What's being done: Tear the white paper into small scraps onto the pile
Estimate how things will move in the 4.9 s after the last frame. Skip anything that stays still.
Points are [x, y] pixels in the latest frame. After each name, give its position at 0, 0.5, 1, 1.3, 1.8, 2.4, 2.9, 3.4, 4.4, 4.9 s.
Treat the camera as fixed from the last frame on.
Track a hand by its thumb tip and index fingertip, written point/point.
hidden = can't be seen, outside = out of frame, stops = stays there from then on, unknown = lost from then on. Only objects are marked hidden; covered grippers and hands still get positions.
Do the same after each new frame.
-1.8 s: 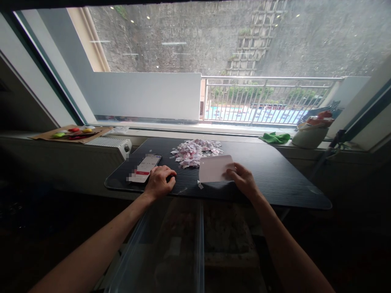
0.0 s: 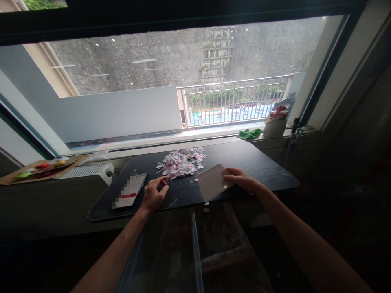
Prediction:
translucent white plastic scraper card: [213, 182] [211, 171] [204, 178] [201, 179] [207, 172] [207, 186] [201, 191] [195, 195] [184, 197] [207, 177]
right hand: [222, 179]/[220, 176] [219, 173]/[219, 171] [213, 178]/[212, 176] [211, 179]/[211, 176] [214, 174]/[215, 172] [215, 192]/[216, 188] [208, 198]/[210, 194] [203, 201]/[204, 198] [194, 200]/[194, 198] [215, 185]/[216, 182]

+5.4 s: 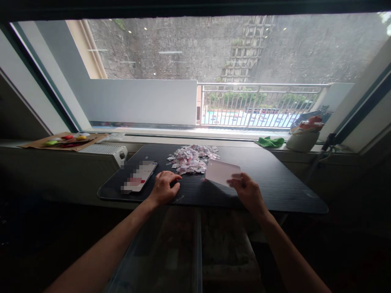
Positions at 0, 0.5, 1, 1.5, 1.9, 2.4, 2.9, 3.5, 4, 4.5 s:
translucent white plastic scraper card: [223, 173] [226, 173] [231, 170] [225, 171] [212, 169] [229, 170] [222, 173] [227, 181] [227, 185] [221, 178]
right hand: [232, 179]/[232, 177] [234, 178]/[233, 176] [240, 177]/[239, 174] [234, 176]/[233, 174] [222, 175]/[220, 171] [235, 174]/[238, 173] [231, 176]/[232, 174] [236, 183]/[235, 181] [236, 187]/[234, 184] [233, 181]/[232, 179]

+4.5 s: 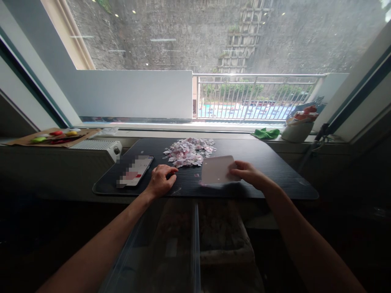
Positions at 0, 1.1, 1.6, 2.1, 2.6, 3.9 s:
translucent white plastic scraper card: [218, 170] [227, 170] [222, 175] [223, 174] [219, 175] [224, 176]

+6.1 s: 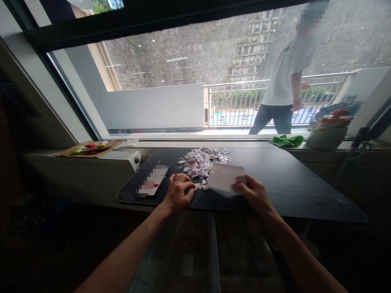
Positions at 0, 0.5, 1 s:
translucent white plastic scraper card: [227, 178] [224, 177] [215, 178]
right hand: [236, 183]/[235, 181] [233, 183]/[233, 182] [227, 183]/[226, 183]

